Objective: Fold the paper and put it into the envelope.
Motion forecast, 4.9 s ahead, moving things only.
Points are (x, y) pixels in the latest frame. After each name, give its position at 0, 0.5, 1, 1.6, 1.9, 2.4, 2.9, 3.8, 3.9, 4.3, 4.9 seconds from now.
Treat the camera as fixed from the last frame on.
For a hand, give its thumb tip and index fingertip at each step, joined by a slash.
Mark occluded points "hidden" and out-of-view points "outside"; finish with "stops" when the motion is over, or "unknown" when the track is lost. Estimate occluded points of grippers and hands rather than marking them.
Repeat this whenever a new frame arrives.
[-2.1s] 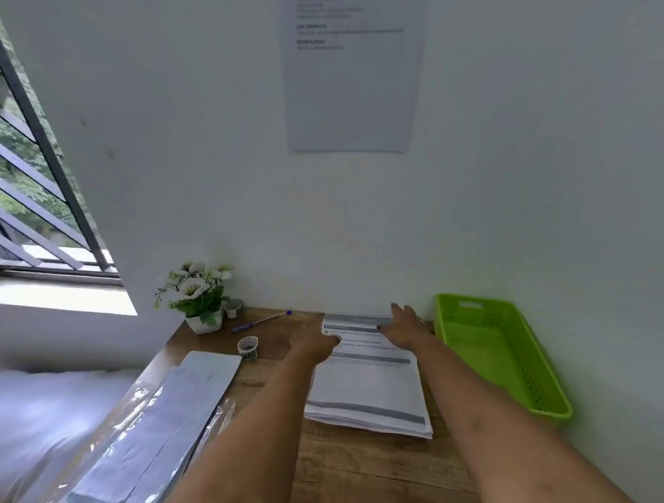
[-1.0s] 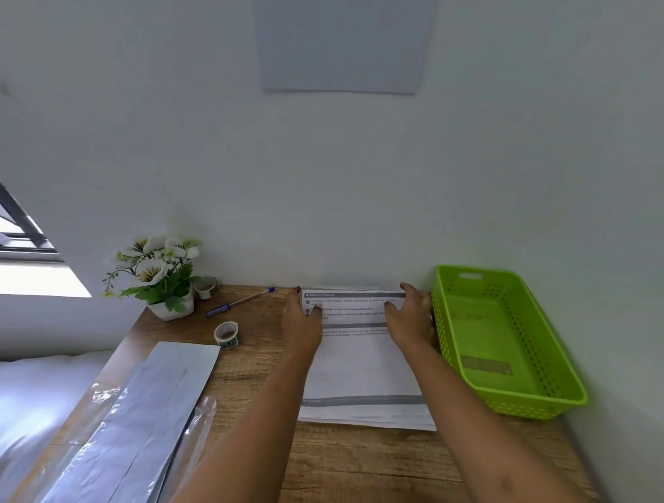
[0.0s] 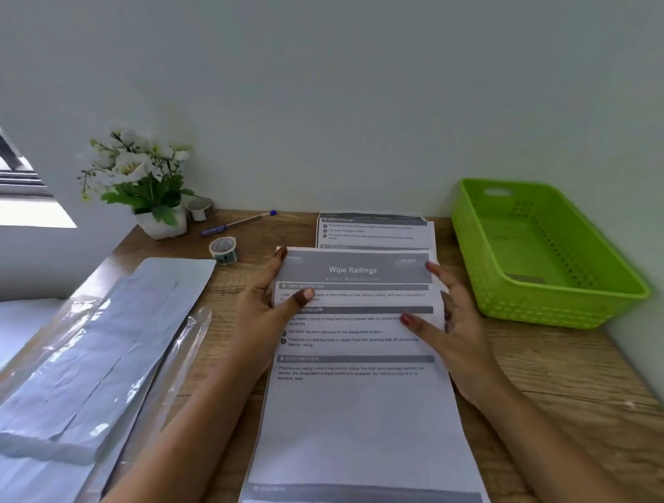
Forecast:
printed paper sheet: (359, 368) (368, 398) (379, 434) (384, 476) (422, 427) (382, 502) (373, 493) outside outside outside outside
left hand: (313, 295)/(283, 245) (322, 319)/(292, 240) (329, 323)/(332, 308) (327, 323)/(340, 307) (267, 302)/(279, 294) (351, 378)/(339, 365) (353, 402)/(352, 344) (344, 371)/(325, 323) (338, 355)/(322, 330) (338, 352)/(331, 342) (374, 398)/(370, 358)
right hand: (405, 317)/(420, 265) (419, 326)/(428, 286) (409, 336)/(412, 321) (417, 341)/(408, 333) (473, 326)/(458, 313) (408, 386)/(389, 373) (393, 422)/(402, 355) (409, 369)/(411, 353) (405, 354)/(408, 343) (416, 374)/(414, 379) (372, 401)/(365, 364)

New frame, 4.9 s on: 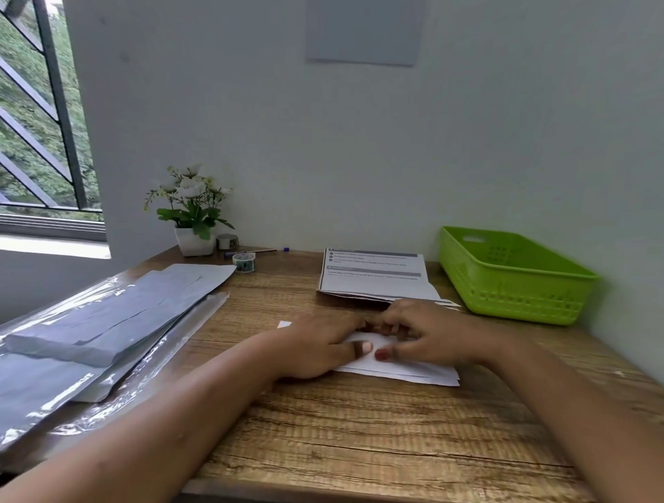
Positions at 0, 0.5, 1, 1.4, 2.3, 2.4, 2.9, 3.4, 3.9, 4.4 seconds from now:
printed paper sheet: (373, 359) (368, 351) (367, 371) (317, 375) (271, 377) stops
long white envelope: (124, 311) (124, 311) (124, 311) (124, 311) (124, 311) (124, 311) (118, 302) (86, 316) (236, 228) (274, 328)
left hand: (375, 344)/(371, 329) (365, 349)/(348, 313) (320, 352)/(293, 310) (325, 338)/(304, 307) (95, 301)/(98, 301) (58, 314)/(63, 327) (59, 321)/(63, 314) (72, 244)/(85, 258) (269, 297)/(269, 176) (295, 365)/(312, 317)
right hand: (373, 354)/(366, 332) (368, 355)/(373, 330) (397, 366)/(433, 348) (322, 341)/(337, 309) (118, 345)/(134, 300) (68, 376)/(89, 323) (100, 344)/(102, 339) (127, 292)/(124, 274) (289, 221)/(274, 238) (341, 329)/(348, 307)

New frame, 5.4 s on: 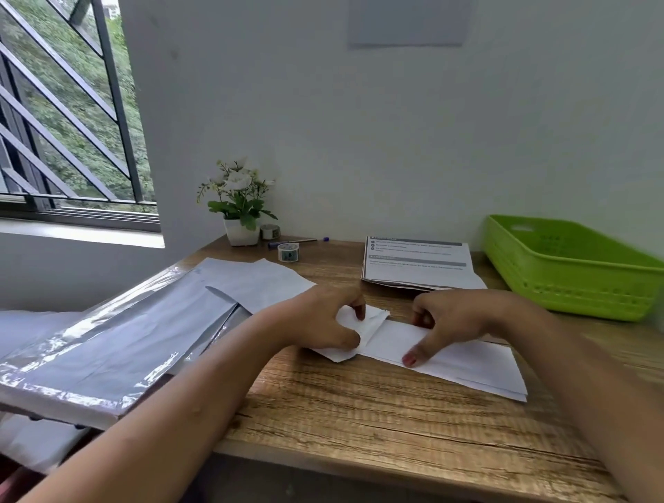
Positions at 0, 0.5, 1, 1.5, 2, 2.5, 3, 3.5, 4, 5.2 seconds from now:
printed paper sheet: (446, 360) (458, 299) (448, 288) (446, 321) (407, 316) (399, 313) (371, 294) (364, 291) hidden hidden
long white envelope: (293, 295) (282, 284) (277, 286) (286, 287) (295, 288) (292, 283) (296, 278) (293, 279) (308, 280) (301, 290)
left hand: (362, 335)/(367, 312) (349, 303)/(354, 300) (362, 311)/(352, 296) (349, 305)/(367, 279) (356, 305)/(376, 284) (351, 299)/(368, 276) (362, 297)/(373, 276) (355, 292)/(366, 269) (383, 292)/(390, 288) (381, 324)/(370, 320)
right hand: (401, 365)/(412, 329) (436, 276)/(425, 275) (442, 274)/(423, 275) (440, 311)/(425, 314) (396, 304)/(395, 301) (415, 308)/(417, 290) (381, 281)/(385, 276) (389, 292)/(379, 288) (388, 287)/(391, 263) (376, 319)/(373, 318)

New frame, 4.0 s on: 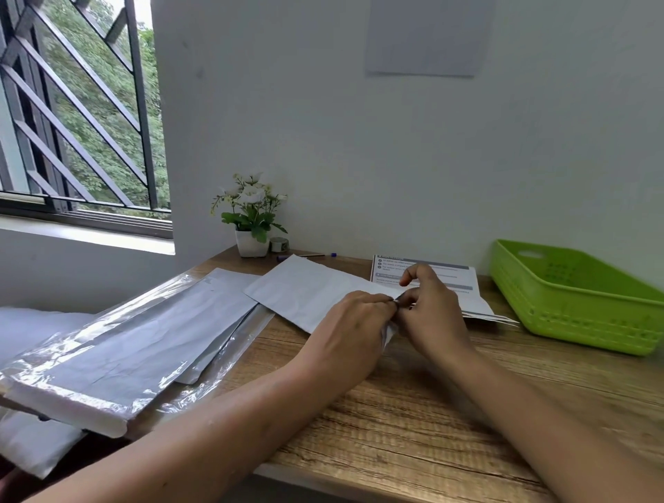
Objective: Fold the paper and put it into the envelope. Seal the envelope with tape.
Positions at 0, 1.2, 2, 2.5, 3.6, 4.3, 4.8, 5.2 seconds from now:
long white envelope: (316, 296) (309, 305) (315, 307) (316, 312) (309, 291) (352, 277) (352, 340) (353, 348)
left hand: (391, 311)/(398, 308) (387, 343)/(376, 338) (362, 371)/(377, 354) (369, 359)/(370, 351) (355, 333)/(365, 326) (265, 250)/(273, 243) (265, 318)/(280, 299) (264, 317)/(277, 309)
right hand: (395, 307)/(399, 283) (381, 338)/(378, 337) (393, 330)/(409, 317) (394, 327)/(407, 328) (403, 270)/(394, 276) (436, 288)/(429, 282) (435, 341)/(446, 336) (419, 353)/(424, 344)

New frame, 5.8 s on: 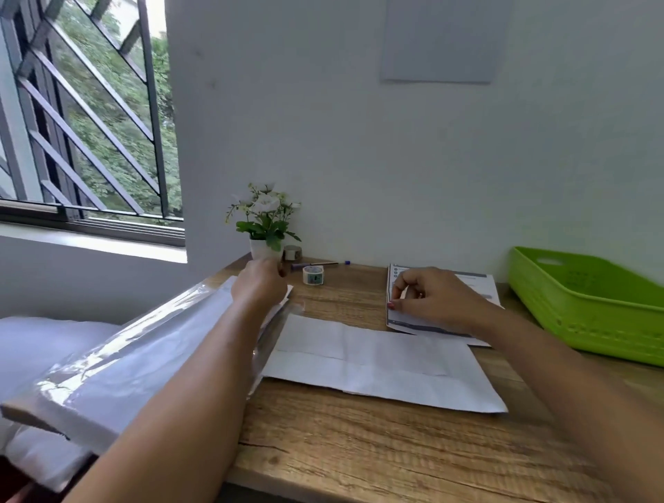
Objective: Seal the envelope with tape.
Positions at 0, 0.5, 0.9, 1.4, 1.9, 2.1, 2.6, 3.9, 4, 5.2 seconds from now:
small patterned tape roll: (313, 275) (313, 275) (314, 277) (366, 285) (364, 285) (353, 286) (325, 286) (331, 289) stops
small piece of tape: hidden hidden hidden hidden (388, 280) (393, 279) (384, 293) (446, 326) (446, 324) (435, 329)
left hand: (272, 279)/(282, 274) (284, 290)/(293, 269) (322, 287)/(318, 264) (380, 303)/(368, 299) (384, 297)/(368, 304) (366, 296)/(357, 302) (315, 289)/(323, 292) (432, 322)/(434, 325) (435, 322)/(437, 329) (424, 317)/(428, 318)
right hand: (386, 305)/(392, 303) (323, 281)/(314, 270) (315, 274)/(315, 270) (378, 278)/(378, 272) (391, 285)/(389, 273) (401, 280)/(397, 274) (398, 296)/(392, 271) (453, 316)/(448, 297) (452, 313)/(445, 295) (447, 339)/(433, 321)

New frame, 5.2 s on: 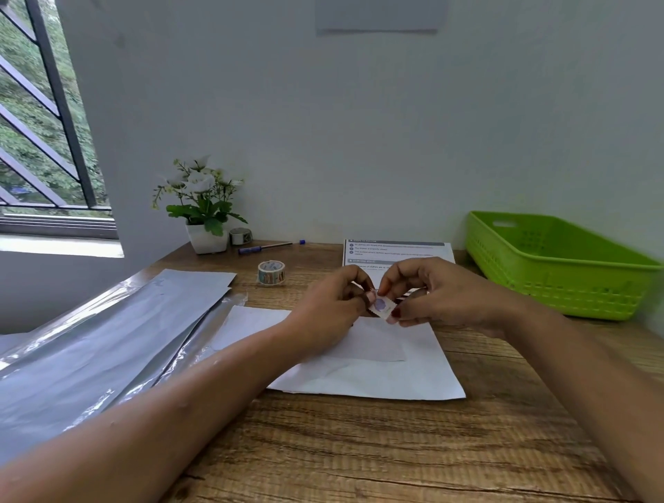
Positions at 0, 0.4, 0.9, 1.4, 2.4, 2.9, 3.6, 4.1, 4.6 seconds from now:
small piece of tape: (382, 306) (388, 314) (415, 327) stops
left hand: (371, 294)/(375, 295) (370, 304)/(392, 278) (402, 341)/(401, 307) (399, 340)/(399, 304) (399, 340)/(403, 315) (404, 339)/(405, 314) (402, 346)/(396, 318) (404, 349)/(404, 335) (402, 348)/(406, 339)
right hand: (394, 316)/(379, 298) (394, 309)/(387, 308) (425, 327)/(416, 321) (415, 332)/(410, 321) (410, 320)/(424, 324) (407, 333)/(433, 332) (396, 332)/(428, 333) (413, 336)/(430, 333) (407, 330)/(431, 332)

